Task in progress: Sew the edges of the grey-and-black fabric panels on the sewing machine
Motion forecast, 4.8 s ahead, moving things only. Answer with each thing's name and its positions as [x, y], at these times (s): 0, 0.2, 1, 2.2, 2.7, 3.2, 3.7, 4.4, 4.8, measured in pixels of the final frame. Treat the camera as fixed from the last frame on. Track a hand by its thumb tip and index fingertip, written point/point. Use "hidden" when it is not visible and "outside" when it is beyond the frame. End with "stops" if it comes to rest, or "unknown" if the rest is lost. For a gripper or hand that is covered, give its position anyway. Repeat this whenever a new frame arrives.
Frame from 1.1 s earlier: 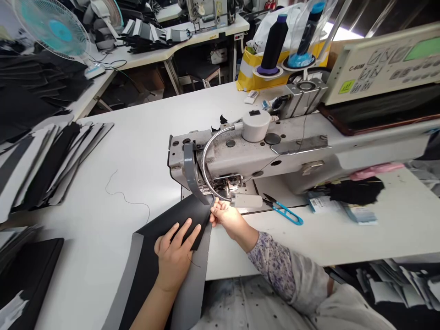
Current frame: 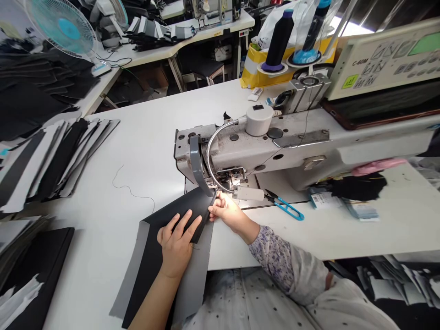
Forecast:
grey-and-black fabric panel: [165, 261] [165, 263] [164, 262] [170, 261] [164, 254] [178, 272] [178, 268] [180, 245] [180, 246]
left hand: [184, 232]/[200, 217] [184, 232]/[200, 217] [183, 231]/[195, 214] [165, 224]/[145, 213] [193, 201]/[195, 190] [206, 214]/[207, 200] [212, 210]/[213, 196] [209, 194]/[210, 187] unknown
right hand: [206, 208]/[212, 204] [206, 208]/[212, 203] [203, 221]/[205, 209] [207, 207]/[204, 202] [209, 267]/[198, 253] [222, 281]/[214, 275] [226, 277]/[217, 274] [230, 253]/[214, 249] [226, 256]/[214, 250]

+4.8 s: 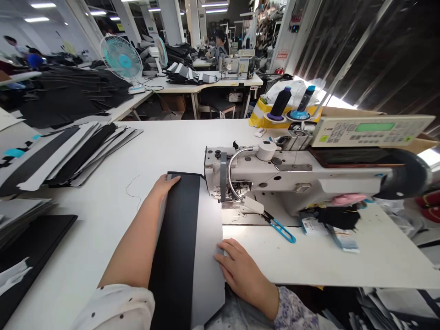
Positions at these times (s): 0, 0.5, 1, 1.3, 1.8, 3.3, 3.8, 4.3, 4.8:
grey-and-black fabric panel: [182, 247] [177, 259] [167, 235] [170, 246] [156, 265] [157, 247] [155, 249] [162, 252] [164, 250]
right hand: [224, 265]/[213, 257] [211, 212]/[208, 208] [172, 195]/[185, 187] [178, 201]/[188, 188] [161, 183]/[184, 160] [211, 206]/[215, 203] [226, 216]/[236, 205] [231, 217]/[241, 218] [184, 235]/[184, 207]

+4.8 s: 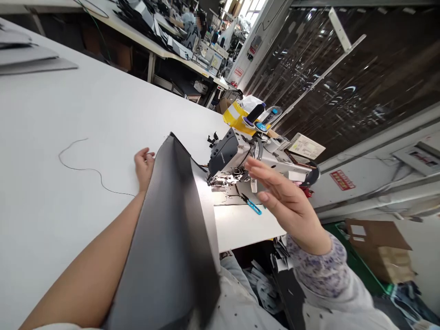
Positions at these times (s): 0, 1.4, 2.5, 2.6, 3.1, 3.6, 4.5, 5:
grey-and-black fabric panel: [172, 234] [201, 196] [199, 213] stops
blue thread snips: [252, 204] [257, 189] [252, 197] stops
left hand: [151, 153]/[152, 149] [209, 200]/[200, 189] [255, 214]/[255, 204] [244, 213]/[243, 207] [227, 211]/[223, 204] [225, 212]/[224, 205] [231, 211]/[223, 215] [220, 203]/[216, 211]
right hand: [254, 197]/[243, 174] [261, 192]/[258, 183] [274, 205]/[271, 207] [274, 205]/[270, 207] [269, 200]/[264, 200] [238, 167]/[234, 160] [236, 213]/[235, 210] [225, 213]/[223, 208]

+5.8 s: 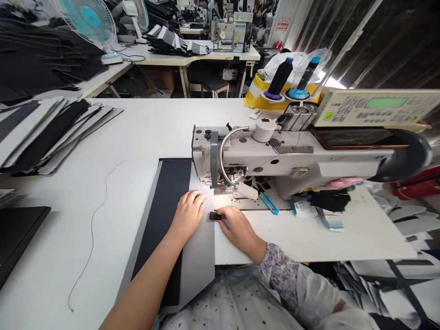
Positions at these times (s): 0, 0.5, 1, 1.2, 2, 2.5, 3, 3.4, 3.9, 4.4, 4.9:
grey-and-black fabric panel: [168, 225] [169, 220] [169, 222] [169, 221] [173, 206] [174, 209] [174, 209] [174, 209] [171, 209] [169, 209] [171, 201]
small black fabric tab: [216, 216] [213, 200] [214, 191] [214, 191] hidden hidden hidden hidden hidden hidden hidden
small white label: hidden hidden hidden hidden hidden hidden hidden hidden [219, 196] [206, 190] hidden
left hand: [202, 204]/[207, 197] [204, 200]/[207, 199] [208, 201]/[211, 195] [208, 200]/[211, 193] [206, 190]/[208, 188] [265, 275]/[273, 271] [233, 233]/[238, 229] [231, 230]/[236, 226] [214, 195]/[212, 199] [205, 191]/[202, 186] [206, 191]/[207, 190]
right hand: [222, 220]/[217, 216] [218, 202]/[214, 199] [221, 195]/[213, 191] [222, 193]/[213, 189] [231, 243]/[225, 221] [305, 207]/[306, 203] [305, 210]/[303, 212] [303, 206]/[302, 210] [222, 203]/[224, 207] [211, 205]/[207, 199] [267, 210]/[259, 201]

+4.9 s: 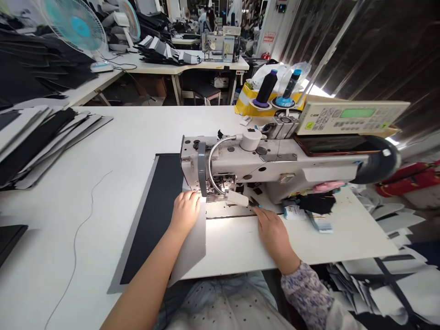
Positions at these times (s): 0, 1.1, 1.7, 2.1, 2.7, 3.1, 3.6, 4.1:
grey-and-black fabric panel: [162, 213] [163, 207] [163, 205] [163, 205] [165, 203] [164, 203] [166, 195] [168, 182]
blue thread snips: [257, 206] [270, 190] stops
small black fabric tab: hidden hidden [210, 222] [206, 216] [205, 201] [206, 198] hidden hidden
left hand: [198, 199]/[200, 199] [197, 202]/[201, 197] [205, 221]/[208, 225] [198, 219]/[202, 219] [198, 208]/[202, 203] [201, 206]/[204, 200] [197, 200]/[199, 201] [195, 208]/[197, 204]
right hand: [260, 217]/[252, 208] [256, 197]/[251, 194] [209, 224]/[210, 221] [207, 219]/[206, 211] [211, 204]/[203, 199] [213, 201]/[207, 196] [204, 229]/[204, 226] [205, 213]/[203, 209]

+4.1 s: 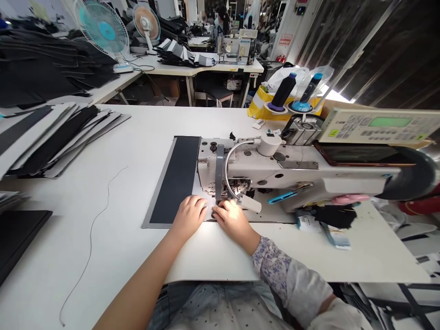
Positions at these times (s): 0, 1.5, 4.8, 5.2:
grey-and-black fabric panel: [180, 181] [157, 218] [245, 197] [245, 197]
small metal piece: hidden hidden [434, 217] [310, 215]
left hand: [205, 208]/[207, 204] [211, 211]/[215, 208] unknown
right hand: [215, 214]/[212, 209] [216, 218]/[222, 223] outside/[416, 195] outside/[384, 205]

